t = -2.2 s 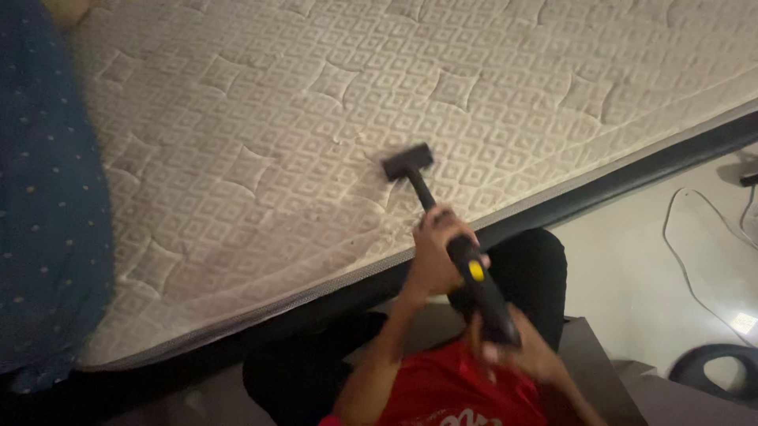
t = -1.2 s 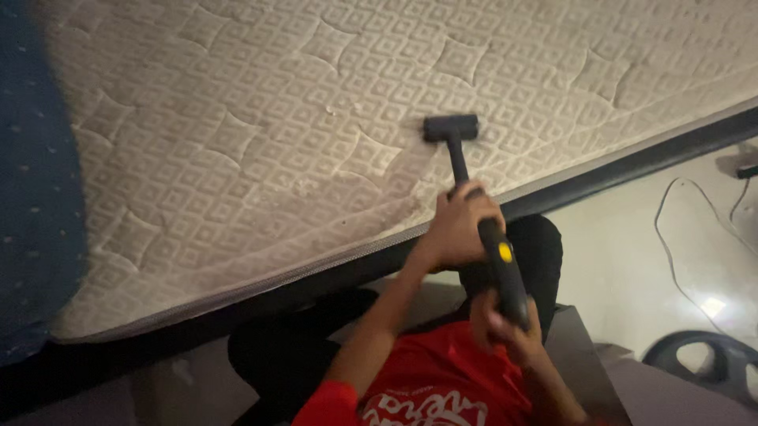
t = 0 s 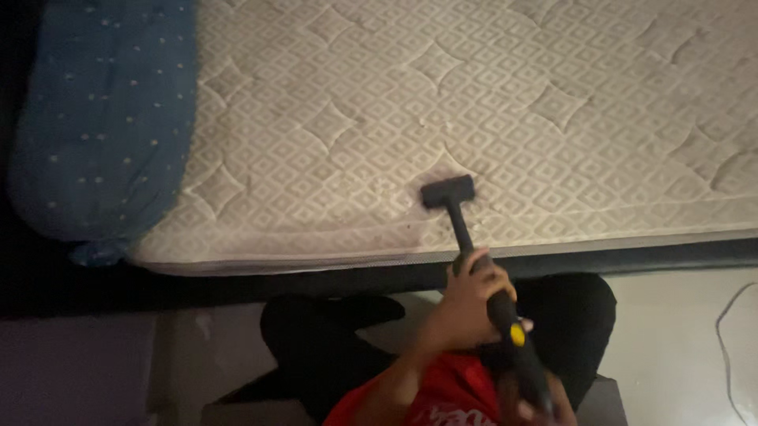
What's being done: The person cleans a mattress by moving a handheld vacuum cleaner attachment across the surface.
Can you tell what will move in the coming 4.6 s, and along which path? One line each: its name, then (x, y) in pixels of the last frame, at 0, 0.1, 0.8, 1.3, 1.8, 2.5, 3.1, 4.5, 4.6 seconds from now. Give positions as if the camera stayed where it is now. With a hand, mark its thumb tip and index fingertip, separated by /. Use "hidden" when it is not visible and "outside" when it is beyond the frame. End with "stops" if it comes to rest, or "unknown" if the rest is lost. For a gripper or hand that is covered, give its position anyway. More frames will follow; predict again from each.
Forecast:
black handheld vacuum cleaner: (493, 296) (488, 266) (464, 239) (459, 299) (427, 241) (419, 250) (393, 241) (357, 262) (377, 298)
left hand: (525, 329)/(509, 302) (513, 290)/(500, 267) (486, 259)/(476, 237) (479, 324)/(472, 299) (454, 262)/(442, 238) (449, 268)/(432, 249) (421, 256)/(408, 237) (378, 272)/(369, 255) (401, 312)/(385, 296)
right hand: (517, 397)/(518, 378) (518, 348)/(506, 357) (497, 319)/(484, 334) (485, 396)/(478, 403) (456, 325)/(454, 337) (463, 331)/(458, 341) (438, 303)/(434, 329) (404, 322)/(408, 345) (432, 368)/(424, 362)

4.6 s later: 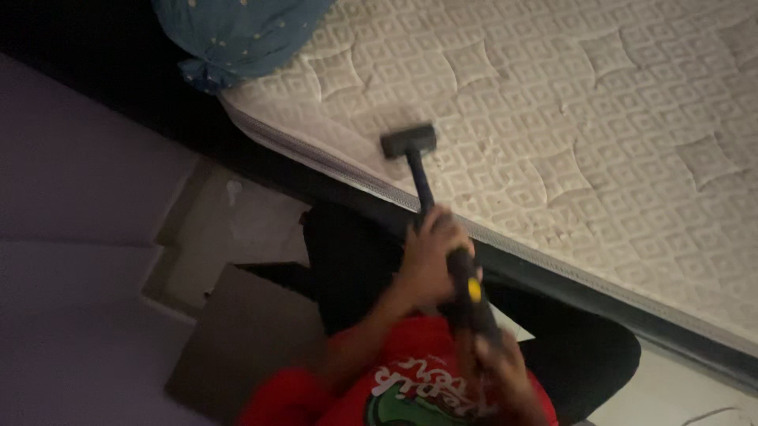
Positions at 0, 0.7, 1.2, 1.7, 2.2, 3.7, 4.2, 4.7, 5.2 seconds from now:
black handheld vacuum cleaner: (455, 253) (437, 256) (411, 214) (454, 265) (495, 299) (493, 210) (491, 187) (446, 208) (449, 247)
left hand: (476, 277)/(466, 255) (460, 275)/(449, 252) (437, 236)/(427, 214) (483, 293)/(474, 267) (527, 329)/(516, 296) (470, 269)/(475, 243) (486, 293)/(477, 243) (436, 282)/(423, 257) (420, 315)/(408, 313)
right hand: (483, 339)/(471, 330) (459, 339)/(451, 334) (426, 287)/(425, 294) (470, 347)/(481, 337) (508, 383)/(505, 379) (468, 288)/(461, 290) (496, 259)/(474, 242) (486, 265)/(481, 250) (441, 225)/(434, 229)

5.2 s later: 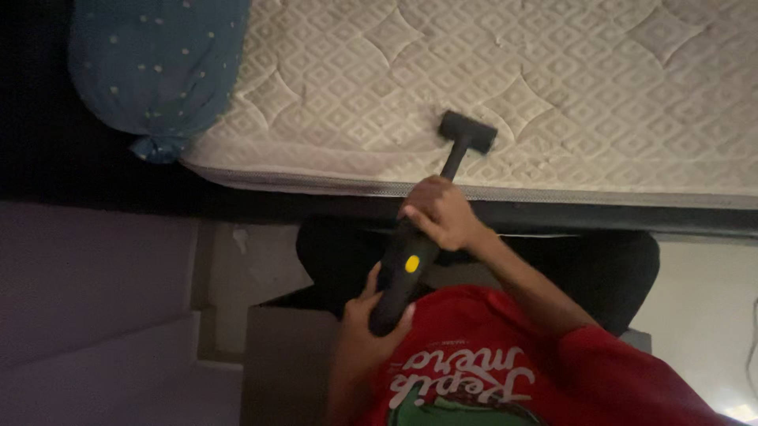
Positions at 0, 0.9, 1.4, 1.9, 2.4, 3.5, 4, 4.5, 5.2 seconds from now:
black handheld vacuum cleaner: (420, 230) (455, 188) (464, 253) (465, 217) (487, 198) (502, 252) (539, 190) (519, 254) (516, 258)
left hand: (412, 305)/(403, 307) (451, 258)/(433, 272) (462, 336)/(444, 345) (455, 295)/(443, 310) (474, 268)/(458, 278) (466, 327)/(445, 334) (509, 257)/(489, 270) (492, 332)/(475, 339) (497, 331)/(476, 337)
right hand: (406, 211)/(405, 217) (448, 163)/(444, 168) (457, 228)/(451, 228) (455, 190)/(457, 199) (482, 173)/(482, 179) (498, 231)/(504, 232) (535, 168)/(534, 173) (518, 227)/(512, 232) (512, 232)/(511, 234)

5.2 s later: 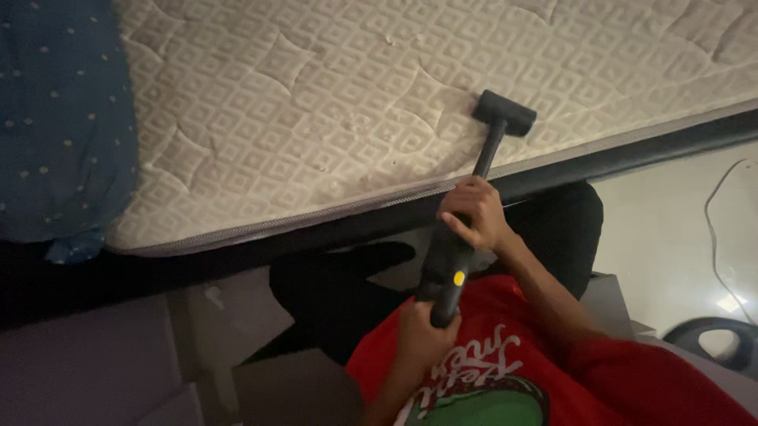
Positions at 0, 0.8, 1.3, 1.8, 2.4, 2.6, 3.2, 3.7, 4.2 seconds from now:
black handheld vacuum cleaner: (456, 234) (443, 222) (445, 227) (431, 206) (443, 222) (441, 202) (447, 178) (416, 252) (426, 239)
left hand: (459, 308)/(443, 319) (444, 294)/(427, 303) (447, 303)/(427, 300) (432, 281)/(420, 297) (450, 291)/(435, 308) (443, 275)/(426, 296) (450, 251)/(433, 270) (422, 328)/(405, 351) (438, 311)/(420, 334)
right hand: (442, 212)/(445, 213) (429, 204)/(433, 206) (429, 209)/(439, 211) (416, 186)/(421, 188) (428, 203)/(431, 207) (426, 182)/(429, 185) (427, 164)/(436, 165) (398, 232)/(407, 232) (408, 220)/(412, 222)

